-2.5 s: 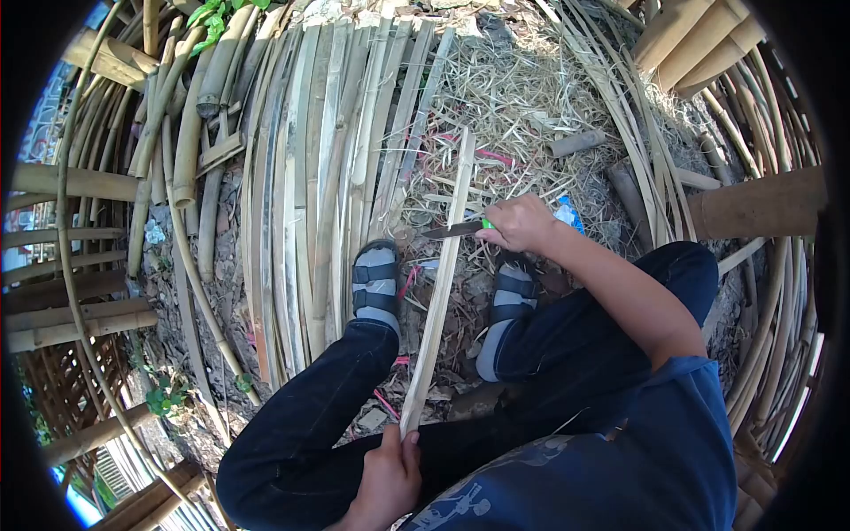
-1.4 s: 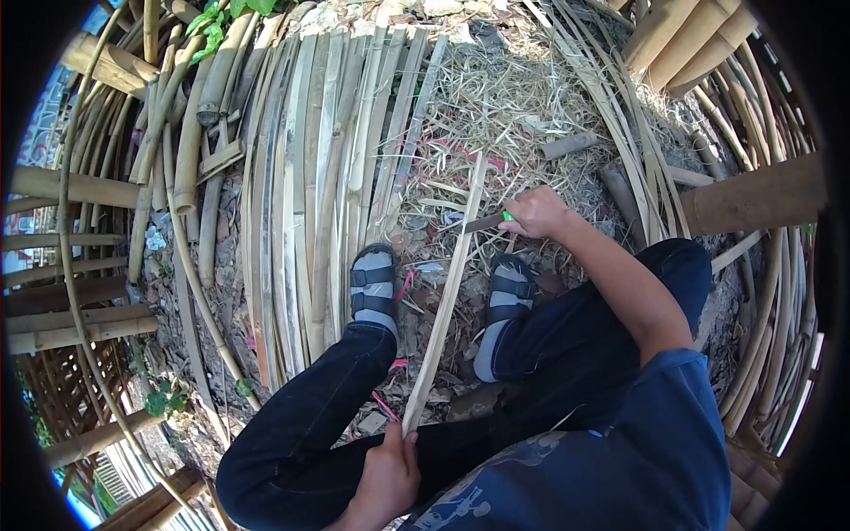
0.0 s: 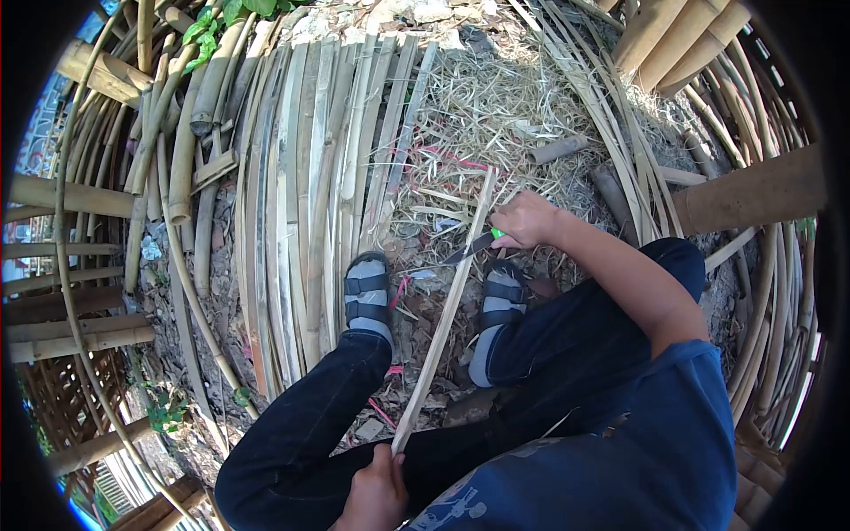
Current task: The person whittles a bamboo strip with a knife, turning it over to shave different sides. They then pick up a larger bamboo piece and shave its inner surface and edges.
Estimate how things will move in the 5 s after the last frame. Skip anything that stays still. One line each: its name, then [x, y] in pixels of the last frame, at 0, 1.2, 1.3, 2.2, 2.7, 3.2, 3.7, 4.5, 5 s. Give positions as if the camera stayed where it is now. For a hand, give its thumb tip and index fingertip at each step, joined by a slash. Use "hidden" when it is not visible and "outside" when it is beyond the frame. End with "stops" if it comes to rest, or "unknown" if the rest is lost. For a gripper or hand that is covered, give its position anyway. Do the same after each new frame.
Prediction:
long pale bamboo strip: [444, 325] [413, 308] [413, 309] [394, 293] [408, 316] [398, 326] [379, 340] [393, 361] [400, 368]
knife with green handle: [489, 239] [447, 237] [450, 226] [435, 234] [388, 402] [411, 319] [393, 334] [388, 418] [401, 415]
left hand: [396, 458]/[394, 455] [387, 452]/[381, 446] [387, 452]/[381, 450] [378, 454]/[372, 453] [378, 446]/[377, 456] [380, 449]/[376, 458] [369, 440]/[378, 452] [374, 441]/[388, 455] [377, 444]/[390, 457]
right hand: [493, 238]/[508, 221] [446, 251]/[472, 239] [454, 240]/[477, 226] [441, 244]/[469, 241] [396, 411]/[426, 380] [421, 339]/[452, 321] [398, 350]/[419, 338] [385, 418]/[409, 432] [402, 406]/[420, 412]

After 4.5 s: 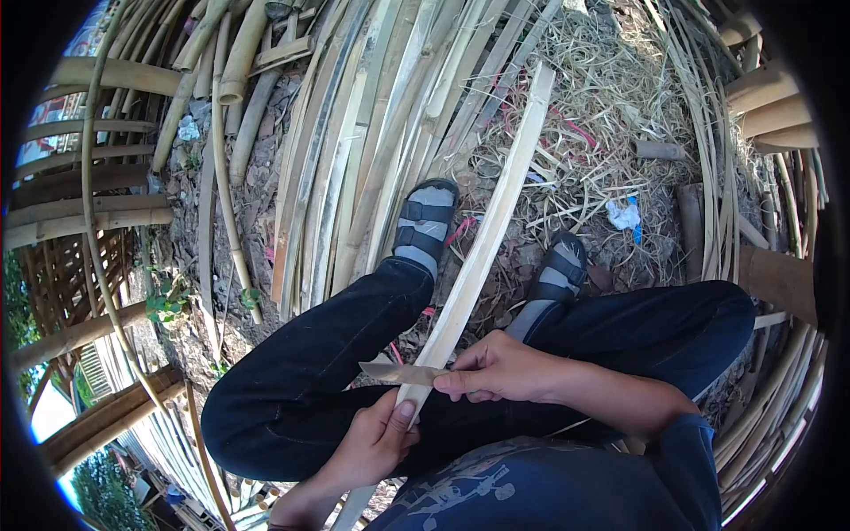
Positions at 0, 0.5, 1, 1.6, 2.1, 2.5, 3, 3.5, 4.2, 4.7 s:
long pale bamboo strip: [457, 313] [460, 322] [456, 301] [455, 308] [453, 319] [449, 308] [447, 322] [435, 302] [471, 302] [463, 285]
knife with green handle: [436, 378] [447, 376] [495, 292] [465, 344] [530, 250] [457, 353] [526, 262] [514, 264] [520, 239] [543, 194]
left hand: [411, 400]/[418, 417] [411, 404]/[419, 420] [409, 404]/[415, 424] [415, 408]/[416, 420] [408, 415]/[408, 430] [412, 405]/[413, 424] [410, 415]/[408, 427] [407, 401]/[415, 418] [420, 416]/[422, 430] [414, 410]/[419, 425]
right hand: [435, 379]/[451, 398] [454, 368]/[465, 376] [486, 304]/[514, 315] [458, 359]/[498, 342] [529, 255]/[552, 268] [455, 367]/[489, 355] [513, 272]/[539, 282] [515, 276]/[524, 275] [523, 249]/[548, 231] [545, 203]/[564, 209]

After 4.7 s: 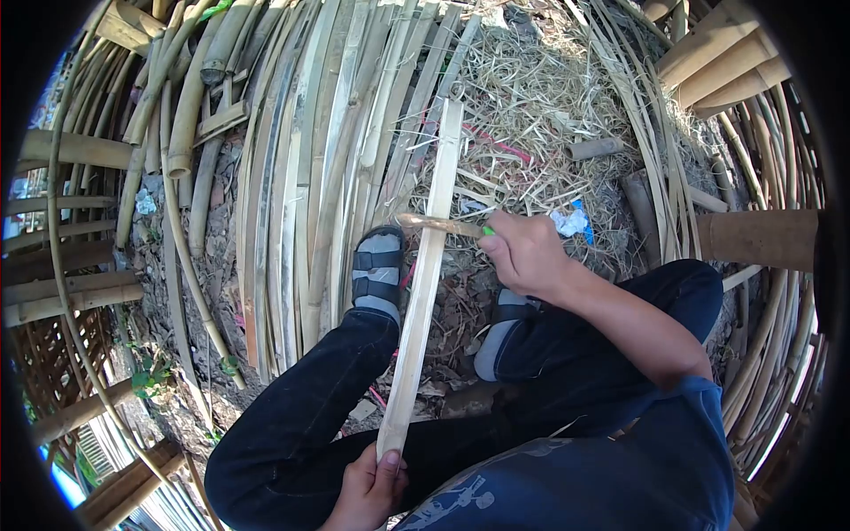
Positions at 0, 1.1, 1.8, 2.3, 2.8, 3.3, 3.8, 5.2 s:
long pale bamboo strip: [416, 329] [428, 328] [418, 319] [423, 326] [446, 314] [515, 314] [280, 370] [496, 258]
knife with green handle: [473, 231] [453, 276] [500, 190] [456, 269] [554, 172] [631, 146] [599, 224] outside
left hand: [393, 451]/[403, 463] [402, 449]/[399, 459] [402, 451]/[402, 455] [404, 452]/[401, 456] [412, 458]/[407, 465] [420, 476]/[427, 476] [255, 417]/[318, 437] [438, 476]/[437, 454]
right hand: [475, 241]/[497, 240] [455, 287]/[491, 269] [494, 204]/[519, 211] [463, 289]/[491, 275] [505, 178]/[525, 203] [583, 129]/[599, 156] [632, 157]/[584, 203] outside

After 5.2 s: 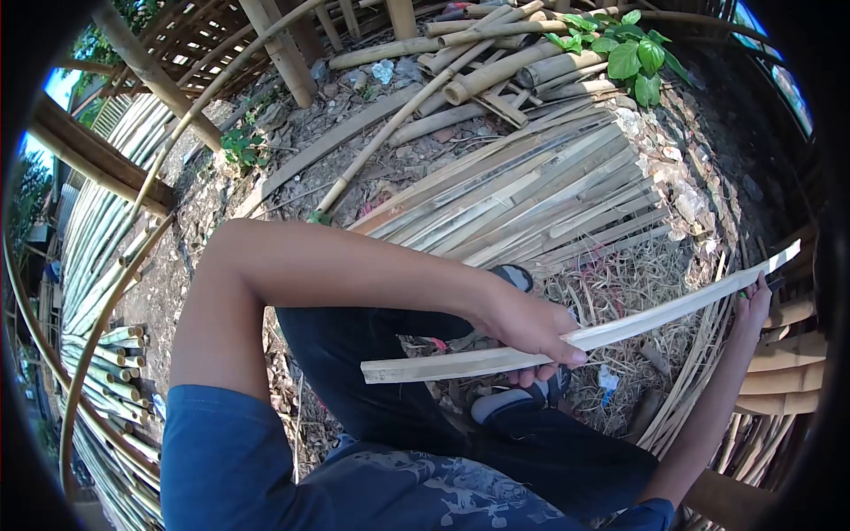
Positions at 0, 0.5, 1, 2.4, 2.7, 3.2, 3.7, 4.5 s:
long pale bamboo strip: [598, 337] [609, 283] [568, 222] [608, 178] [626, 177] [645, 175] [649, 143] [708, 117]
knife with green handle: [749, 285] [722, 300] [581, 347] [633, 327] [610, 321] [603, 308] [627, 326] [620, 395]
left hand: [587, 362]/[555, 372] [620, 271]/[603, 307] [592, 176]/[606, 205] [617, 145]/[630, 174] [635, 139]/[646, 172] [647, 128]/[661, 165] [648, 115]/[665, 156] [672, 107]/[660, 108]
right hand: [761, 270]/[759, 273] [740, 291]/[718, 279] [534, 352]/[545, 345] [618, 312]/[594, 314] [592, 318]/[579, 306] [557, 311]/[562, 281] [603, 318]/[595, 304] [582, 383]/[591, 373]

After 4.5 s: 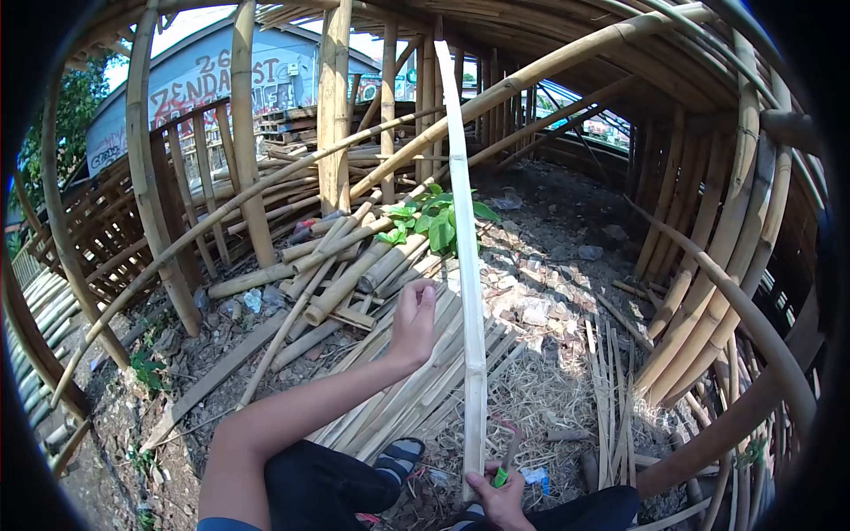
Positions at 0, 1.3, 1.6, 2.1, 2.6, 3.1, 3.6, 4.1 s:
long pale bamboo strip: [470, 272] [409, 345] [431, 394] [463, 412] [457, 390] [459, 415] stops
knife with green handle: [503, 469] [525, 412] [549, 416] [624, 384] [497, 429] [451, 451] [446, 455] [447, 447]
left hand: [434, 290]/[435, 290] [473, 389]/[469, 368] [468, 406]/[466, 382] [398, 399]/[386, 415] [425, 402]/[427, 413] [434, 433]/[448, 440] [433, 442]/[444, 454] [435, 433]/[447, 445]
right hand: [467, 476]/[473, 469] [516, 408]/[537, 390] [550, 416]/[553, 403] [616, 393]/[616, 378] [493, 416]/[488, 431] [451, 453]/[460, 460] [445, 456]/[457, 461] [447, 449]/[457, 456]

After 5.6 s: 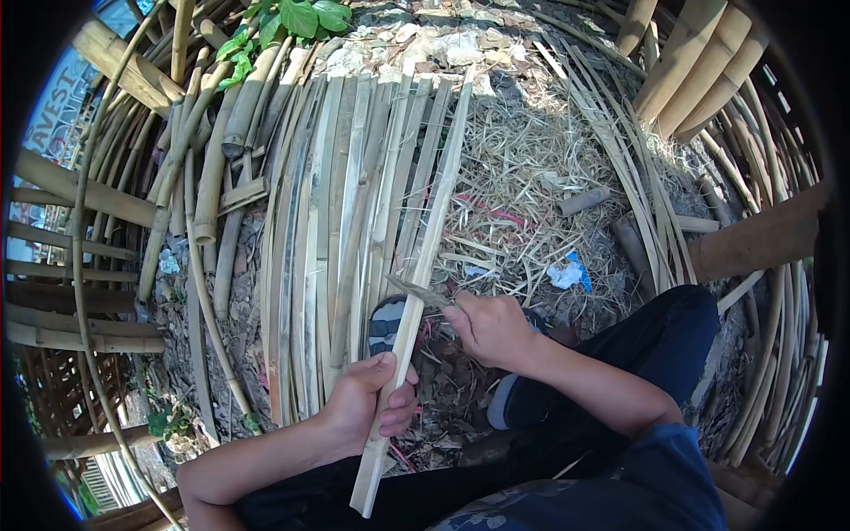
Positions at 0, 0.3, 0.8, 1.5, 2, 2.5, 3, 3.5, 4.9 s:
long pale bamboo strip: [416, 299] [413, 298] [411, 301] [408, 306] [398, 293] [405, 294] [407, 295] hidden [402, 306]
knife with green handle: [446, 304] [449, 287] [433, 314] [484, 255] [438, 272] [423, 300] [427, 299] [435, 287] [445, 250]
right hand: [443, 313]/[466, 318] [449, 300]/[471, 307] [436, 320]/[457, 320] [460, 263]/[469, 282] [433, 279]/[458, 286] [426, 304]/[451, 305] [435, 286]/[462, 292] [433, 297]/[459, 296] [439, 257]/[464, 265]

